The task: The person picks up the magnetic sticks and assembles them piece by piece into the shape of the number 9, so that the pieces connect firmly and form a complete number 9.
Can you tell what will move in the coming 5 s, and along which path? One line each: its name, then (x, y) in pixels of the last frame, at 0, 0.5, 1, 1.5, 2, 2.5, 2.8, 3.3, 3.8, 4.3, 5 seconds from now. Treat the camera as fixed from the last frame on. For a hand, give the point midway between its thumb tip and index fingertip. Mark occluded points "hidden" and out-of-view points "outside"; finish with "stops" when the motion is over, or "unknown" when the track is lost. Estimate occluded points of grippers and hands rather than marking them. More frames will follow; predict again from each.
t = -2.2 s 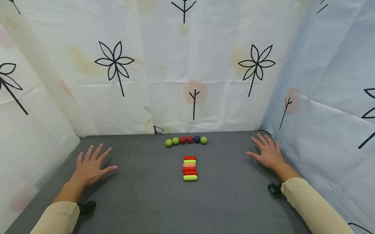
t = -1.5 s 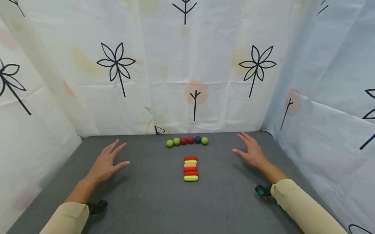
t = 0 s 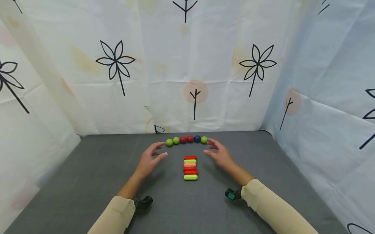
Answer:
red magnetic stick: (190, 157) (190, 157) (190, 157) (190, 157) (190, 158) (189, 156) (188, 154) (187, 151) stops
left hand: (164, 149) (174, 152) (182, 154) (184, 156) (185, 157) (185, 156) (185, 155) (185, 152) stops
right hand: (205, 146) (199, 149) (196, 152) (194, 156) (193, 156) (191, 154) (190, 154) (190, 150) (190, 149) (201, 140) (203, 139)

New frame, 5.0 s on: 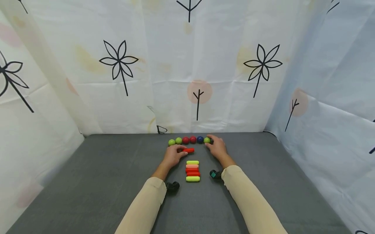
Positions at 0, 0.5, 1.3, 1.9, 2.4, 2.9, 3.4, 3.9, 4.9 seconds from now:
green magnetic ball: (207, 140) (209, 141) (199, 147) stops
left hand: (186, 151) (186, 151) (186, 151) (187, 151) (186, 150) (185, 156) (187, 158) (179, 148) (174, 144)
right hand: (206, 140) (208, 142) (198, 147) (195, 148) stops

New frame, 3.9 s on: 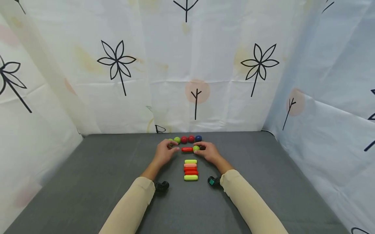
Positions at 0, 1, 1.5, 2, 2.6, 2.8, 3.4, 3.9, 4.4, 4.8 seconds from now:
green magnetic ball: (170, 142) (170, 142) (169, 143) (169, 145) (174, 150) (176, 150) stops
left hand: (178, 147) (172, 143) (169, 143) (169, 146) (174, 150) (176, 150) (178, 149) (186, 150) stops

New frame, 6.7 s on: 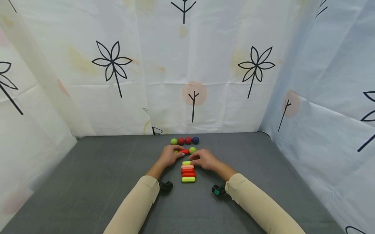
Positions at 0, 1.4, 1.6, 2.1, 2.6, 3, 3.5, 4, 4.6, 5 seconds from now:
yellow magnetic stick: (188, 163) (196, 160) (198, 159) (199, 157) (196, 158) (196, 160) stops
left hand: (183, 153) (183, 153) (183, 153) (183, 153) (184, 153) (183, 153) (183, 152) (178, 146) (176, 143) (175, 142)
right hand: (188, 162) (197, 163) (199, 162) (198, 159) (195, 159) (193, 160) stops

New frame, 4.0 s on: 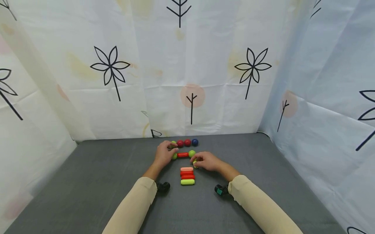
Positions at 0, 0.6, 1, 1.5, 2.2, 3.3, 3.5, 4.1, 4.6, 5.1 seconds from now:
green magnetic ball: (173, 144) (173, 144) (173, 144) (173, 143) (170, 142) (175, 146) (179, 150) (188, 161) (193, 166) (195, 167)
left hand: (176, 148) (175, 145) (174, 144) (174, 144) (171, 142) (175, 146) (179, 150) (188, 159) (193, 162) (196, 164)

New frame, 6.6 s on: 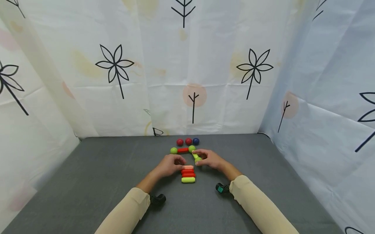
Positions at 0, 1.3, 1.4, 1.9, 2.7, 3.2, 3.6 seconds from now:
left hand: (184, 167) (183, 163) (183, 164) (186, 164) (182, 158) (180, 147) (180, 143)

